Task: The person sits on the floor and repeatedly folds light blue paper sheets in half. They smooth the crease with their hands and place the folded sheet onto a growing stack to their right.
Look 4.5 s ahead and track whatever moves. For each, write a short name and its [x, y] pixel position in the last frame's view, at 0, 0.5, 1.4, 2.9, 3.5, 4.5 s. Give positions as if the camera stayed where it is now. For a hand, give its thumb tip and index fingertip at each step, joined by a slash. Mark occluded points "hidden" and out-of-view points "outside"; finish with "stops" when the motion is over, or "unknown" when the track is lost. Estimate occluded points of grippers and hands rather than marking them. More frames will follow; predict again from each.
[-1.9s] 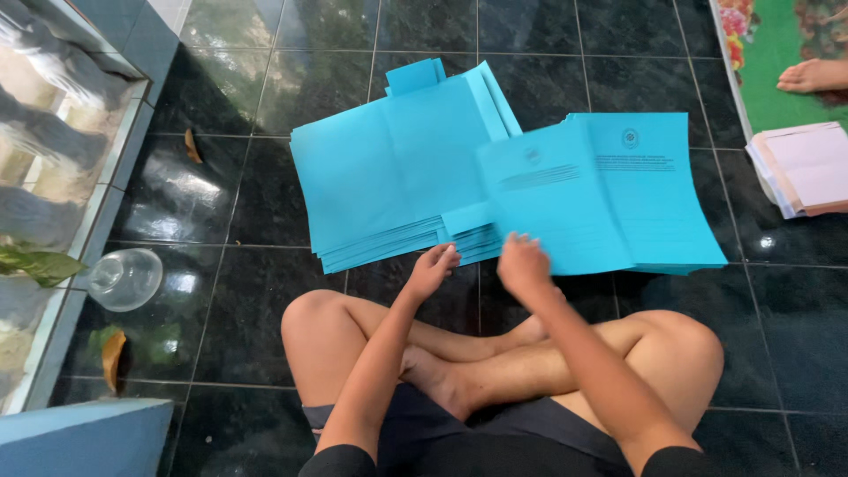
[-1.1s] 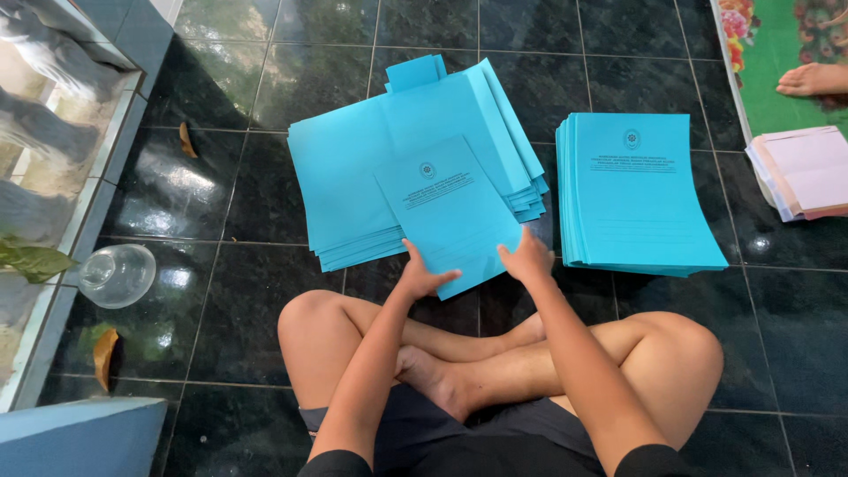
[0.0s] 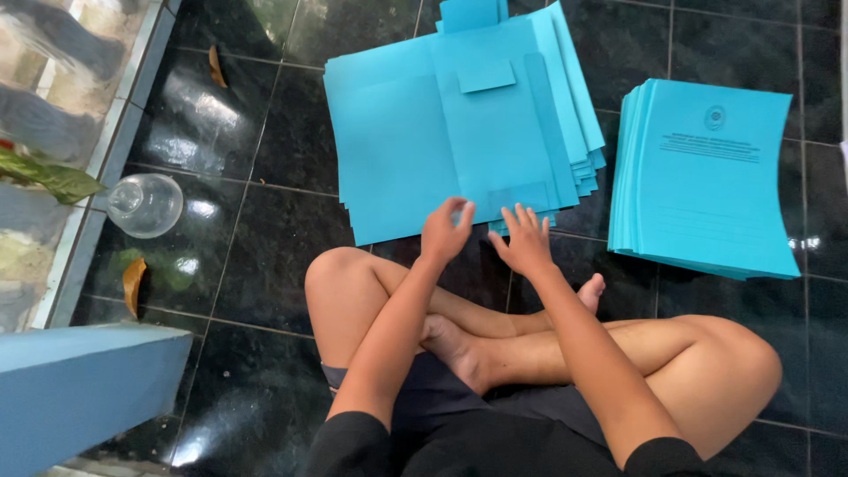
light blue paper folder: [448, 148] [444, 142] [437, 141] [457, 159] [452, 170] [452, 158]
left hand: [475, 205]/[469, 202] [481, 237]/[458, 200] [490, 225]/[455, 196] [500, 243]/[493, 214] [490, 252]/[484, 217] [570, 127]/[552, 93]
right hand: [491, 234]/[504, 210] [452, 204]/[454, 176] [430, 131]/[434, 99] [505, 233]/[517, 218] [524, 221]/[551, 206] [511, 220]/[557, 190]

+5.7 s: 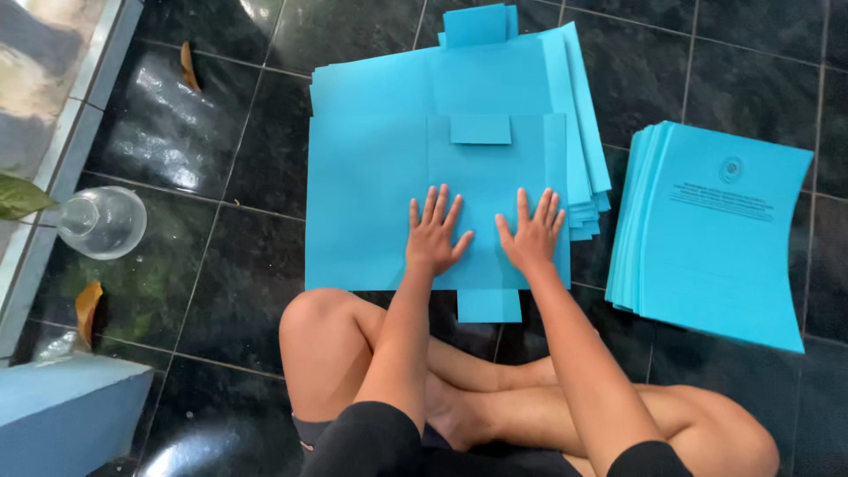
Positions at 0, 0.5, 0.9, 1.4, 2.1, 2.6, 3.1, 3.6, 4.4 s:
light blue paper folder: [431, 201] [423, 171] [419, 165] [423, 166] [452, 237] [452, 252] [455, 159] [464, 98] [459, 194]
left hand: [472, 235]/[461, 198] [475, 234]/[460, 194] [475, 234]/[460, 194] [475, 232]/[461, 192] [478, 241]/[464, 203] [483, 273]/[473, 239] [492, 223]/[484, 190] [499, 188]/[486, 155] [500, 277]/[505, 258]
right hand: [496, 221]/[523, 192] [477, 139]/[512, 112] [452, 129]/[471, 103] [505, 155]/[534, 128] [502, 288]/[526, 254] [494, 280]/[518, 251] [513, 221]/[528, 195] [508, 184]/[531, 155] [611, 268]/[675, 250]

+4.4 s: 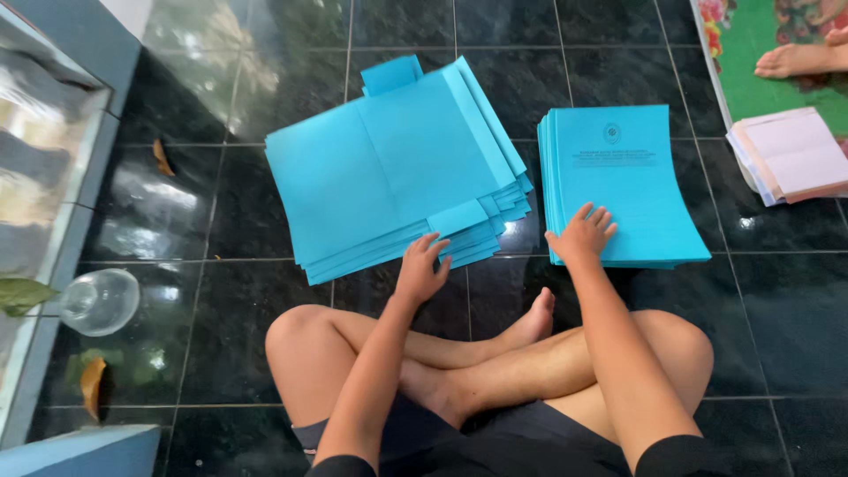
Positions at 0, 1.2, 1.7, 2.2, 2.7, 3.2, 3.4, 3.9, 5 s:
light blue paper folder: hidden hidden hidden hidden [425, 233] [435, 220] [436, 221] [447, 220] [402, 208]
light blue paper folder: [619, 182] [444, 213] [458, 207] [577, 177] [646, 235] [646, 235] [646, 235] hidden hidden
light blue paper folder: hidden hidden hidden [449, 220] [511, 190] [603, 161] stops
left hand: [450, 260]/[450, 243] [406, 248]/[391, 239] [398, 248]/[386, 237] [411, 246]/[394, 238] [403, 238]/[393, 233] [393, 238]/[381, 234] [393, 238]/[381, 234] [400, 237]/[389, 230] [319, 243]/[346, 226]
right hand: [546, 234]/[591, 205] [492, 246]/[517, 236] [508, 243]/[525, 227] [622, 212]/[664, 194] [565, 218]/[577, 214] [505, 234]/[522, 204] [511, 242]/[505, 231] [494, 228]/[509, 218] [432, 268]/[423, 247]

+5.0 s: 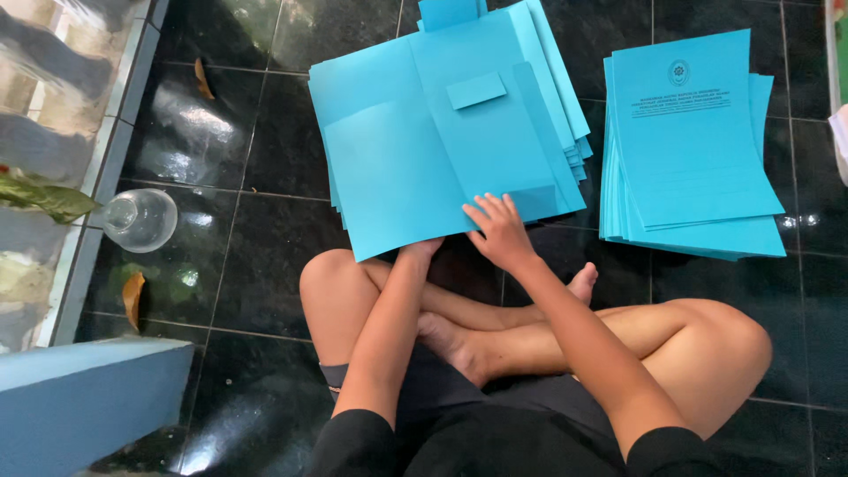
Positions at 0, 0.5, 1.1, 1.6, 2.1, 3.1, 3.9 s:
left hand: [353, 190]/[383, 174] [388, 137]/[369, 110] [463, 195]/[455, 165] [466, 193]/[452, 165] [466, 193]/[453, 160] [513, 270]/[518, 228] [509, 271]/[506, 232]
right hand: [468, 230]/[462, 206] [452, 248]/[465, 215] [460, 202]/[467, 195] [414, 148]/[416, 112] [450, 141]/[453, 110] [502, 257]/[517, 234] [513, 229]/[537, 220]

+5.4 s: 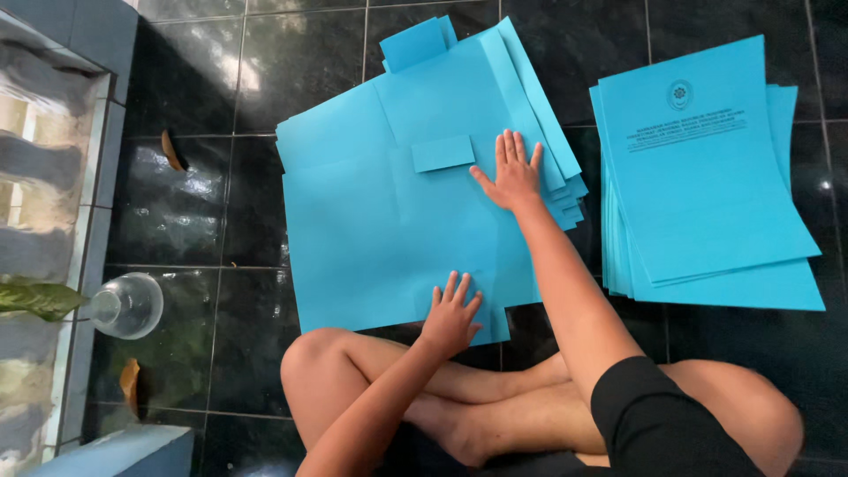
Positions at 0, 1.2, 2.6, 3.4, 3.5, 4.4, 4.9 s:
light blue paper folder: [404, 232] [403, 242] [418, 232] [420, 234] [415, 237] [411, 265] [400, 213]
left hand: [479, 328]/[479, 295] [480, 328]/[480, 296] [437, 170]/[428, 148] [452, 225]/[422, 196] [452, 226]/[423, 196] [486, 346]/[469, 285] [469, 281]/[442, 229]
right hand: [471, 171]/[500, 139] [459, 208]/[468, 181] [440, 173]/[448, 133] [485, 183]/[504, 148] [495, 206]/[512, 169] [511, 290]/[544, 254] [469, 275]/[478, 241]

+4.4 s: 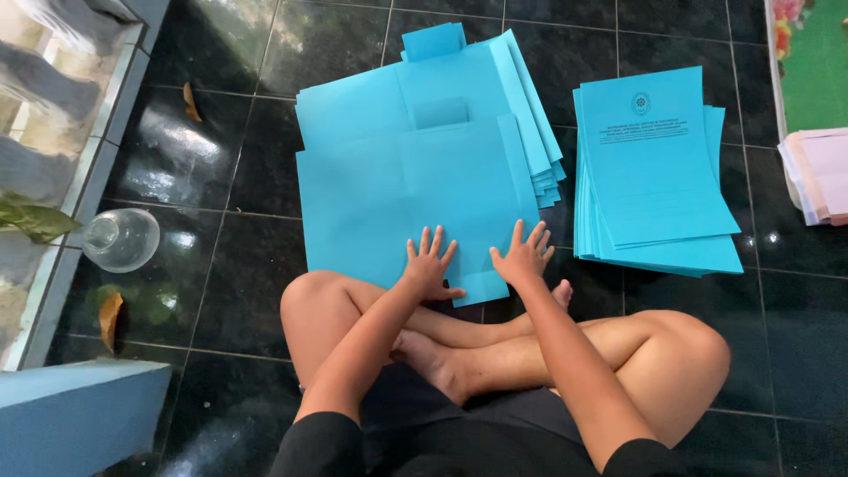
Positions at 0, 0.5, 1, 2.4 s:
light blue paper folder: [411, 209] [406, 162] [404, 119] [394, 117]
light blue paper folder: [652, 156] [652, 156] [652, 156] [463, 192]
left hand: [467, 296]/[455, 244] [456, 239]/[436, 192] [446, 197]/[439, 172] [446, 218]/[419, 203]
right hand: [492, 251]/[522, 223] [457, 231]/[468, 204] [447, 198]/[470, 160] [495, 230]/[528, 207]

